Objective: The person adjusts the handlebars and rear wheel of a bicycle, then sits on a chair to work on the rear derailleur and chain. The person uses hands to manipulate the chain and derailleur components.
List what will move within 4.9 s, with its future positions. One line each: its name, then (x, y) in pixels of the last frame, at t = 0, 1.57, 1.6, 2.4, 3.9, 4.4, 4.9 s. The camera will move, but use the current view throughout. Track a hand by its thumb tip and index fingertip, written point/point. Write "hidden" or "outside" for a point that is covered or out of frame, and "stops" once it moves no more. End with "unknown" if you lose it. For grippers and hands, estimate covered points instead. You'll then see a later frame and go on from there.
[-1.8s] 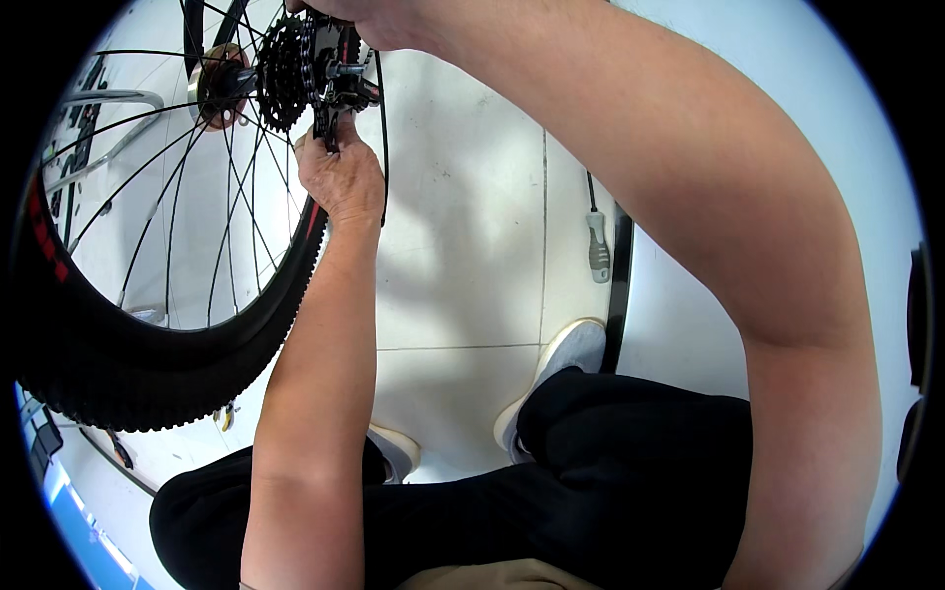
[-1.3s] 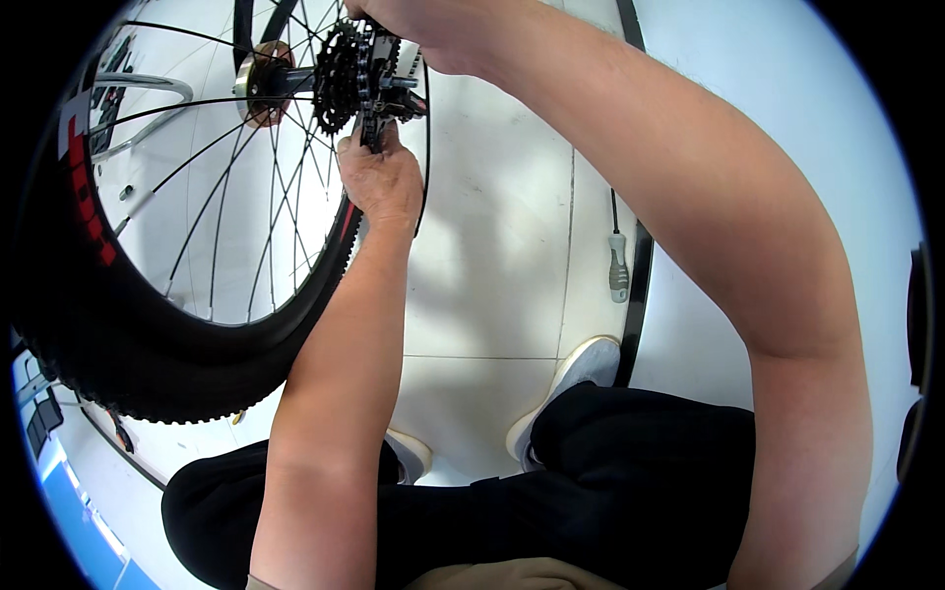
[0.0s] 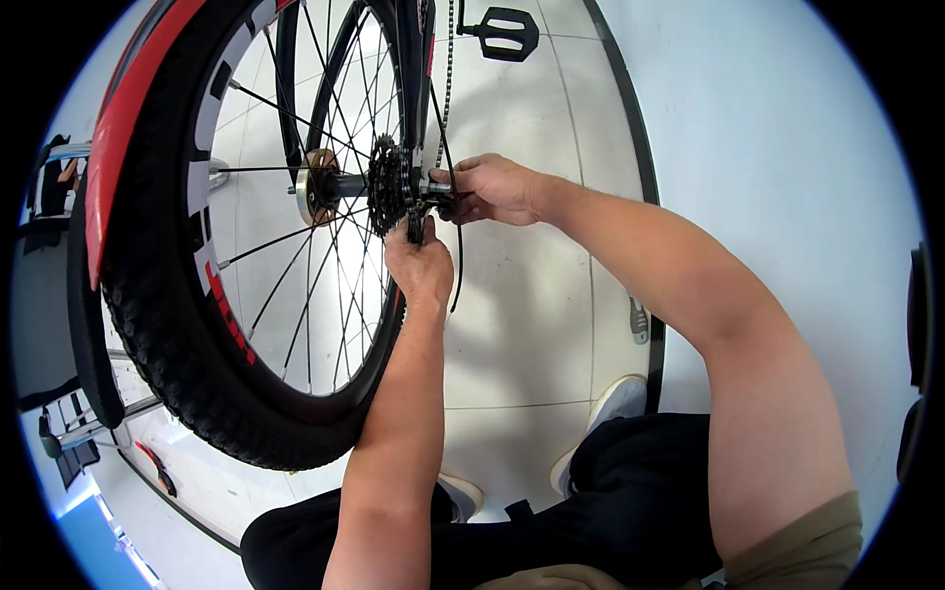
black and red bicycle: (317, 162) (327, 142) (327, 141) (338, 78) stops
metal bicycle chain: (419, 184) (415, 183) (416, 181) (426, 170) (428, 125) (438, 124) (439, 128)
black gear cable: (455, 206) (455, 206) (455, 206) (519, 167) (478, 59) stops
left hand: (427, 222)/(422, 219) (416, 250)/(406, 245) (418, 249)/(407, 243) (540, 287)/(541, 278) (387, 259)/(365, 264) (407, 248)/(368, 257) (422, 251)/(367, 241)
right hand: (431, 171)/(438, 191) (475, 296)/(459, 285) (471, 298)/(457, 290) (539, 247)/(541, 253) (356, 233)/(371, 231) (370, 229)/(379, 227) (372, 235)/(380, 228)

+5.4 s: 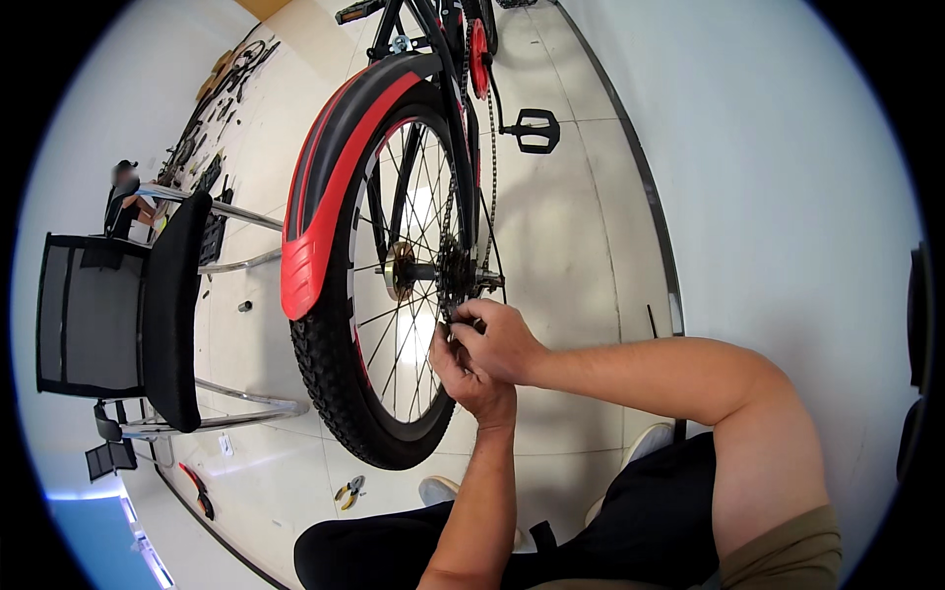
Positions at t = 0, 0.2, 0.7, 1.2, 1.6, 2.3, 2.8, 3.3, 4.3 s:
left hand: (474, 336)/(440, 326) (449, 345)/(440, 327) (456, 343)/(444, 326) (461, 348)/(452, 331) (458, 340)/(448, 326) (457, 321)/(459, 318) (457, 315)/(459, 310) stops
right hand: (458, 329)/(459, 321) (481, 337)/(467, 322) (475, 352)/(453, 331) (485, 356)/(460, 328) (489, 348)/(462, 323) (493, 350)/(473, 328) (500, 350)/(482, 332) (496, 349)/(483, 338) (493, 346)/(493, 342)

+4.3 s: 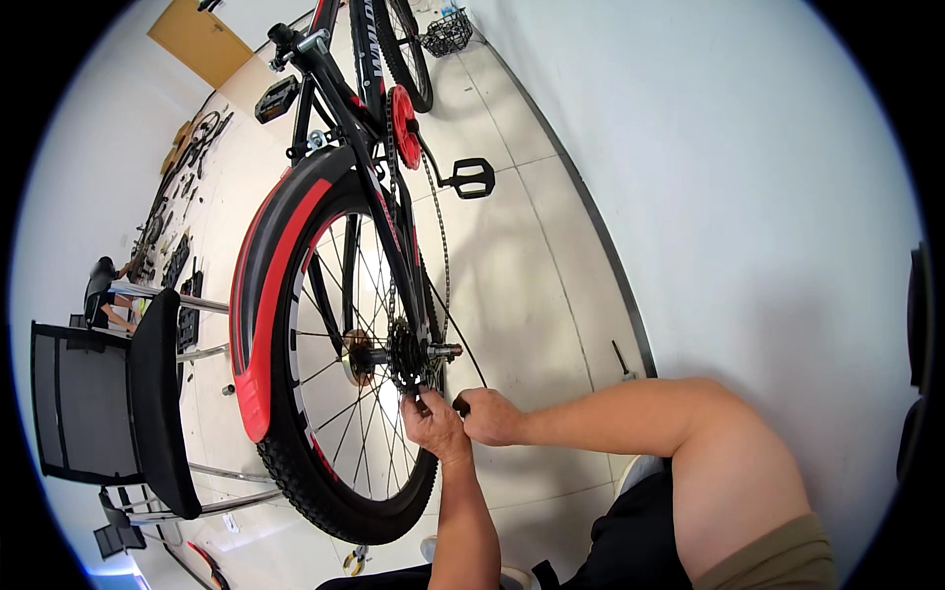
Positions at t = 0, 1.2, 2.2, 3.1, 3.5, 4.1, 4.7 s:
black and red bicycle: (362, 251) (362, 251) (362, 251) (362, 251) (362, 251) (350, 310) (376, 304)
left hand: (423, 386)/(429, 389) (425, 394)/(427, 391) (421, 394)/(426, 396) (472, 441)/(459, 424) (305, 546)/(244, 522) (357, 498)/(285, 450) (342, 496)/(279, 452)
right hand: (463, 415)/(463, 410) (484, 337)/(473, 338) (436, 337)/(448, 343) (444, 325)/(440, 331) (440, 330)/(443, 330) (440, 327)/(439, 333) (440, 341)/(438, 345)

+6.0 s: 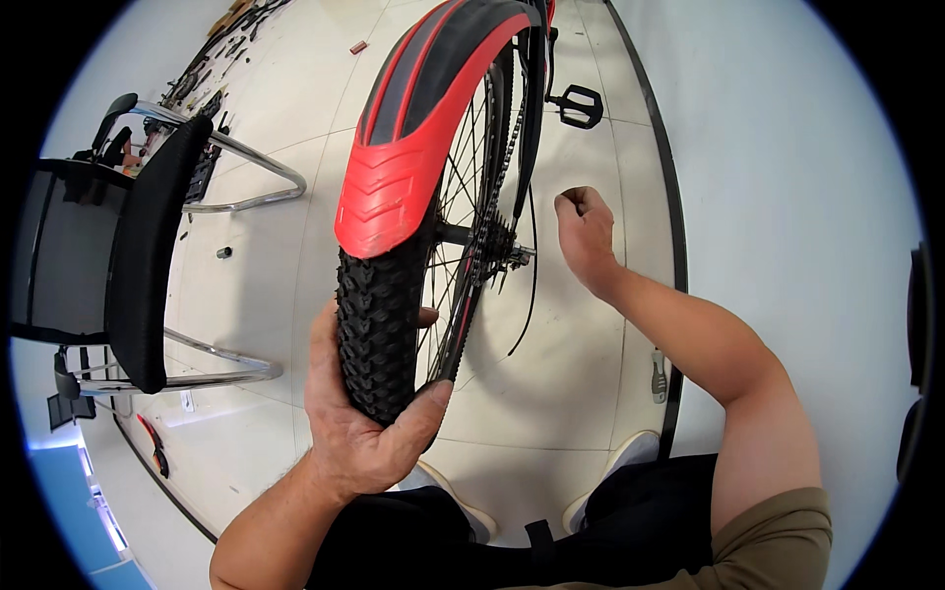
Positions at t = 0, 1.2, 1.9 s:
metal bicycle chain: (502, 170) (519, 215) (522, 209)
left hand: (441, 389)/(371, 283) (433, 382)/(391, 285) (439, 379)/(399, 284)
right hand: (561, 202)/(563, 205) (485, 345)/(477, 310) (482, 301)/(480, 300)

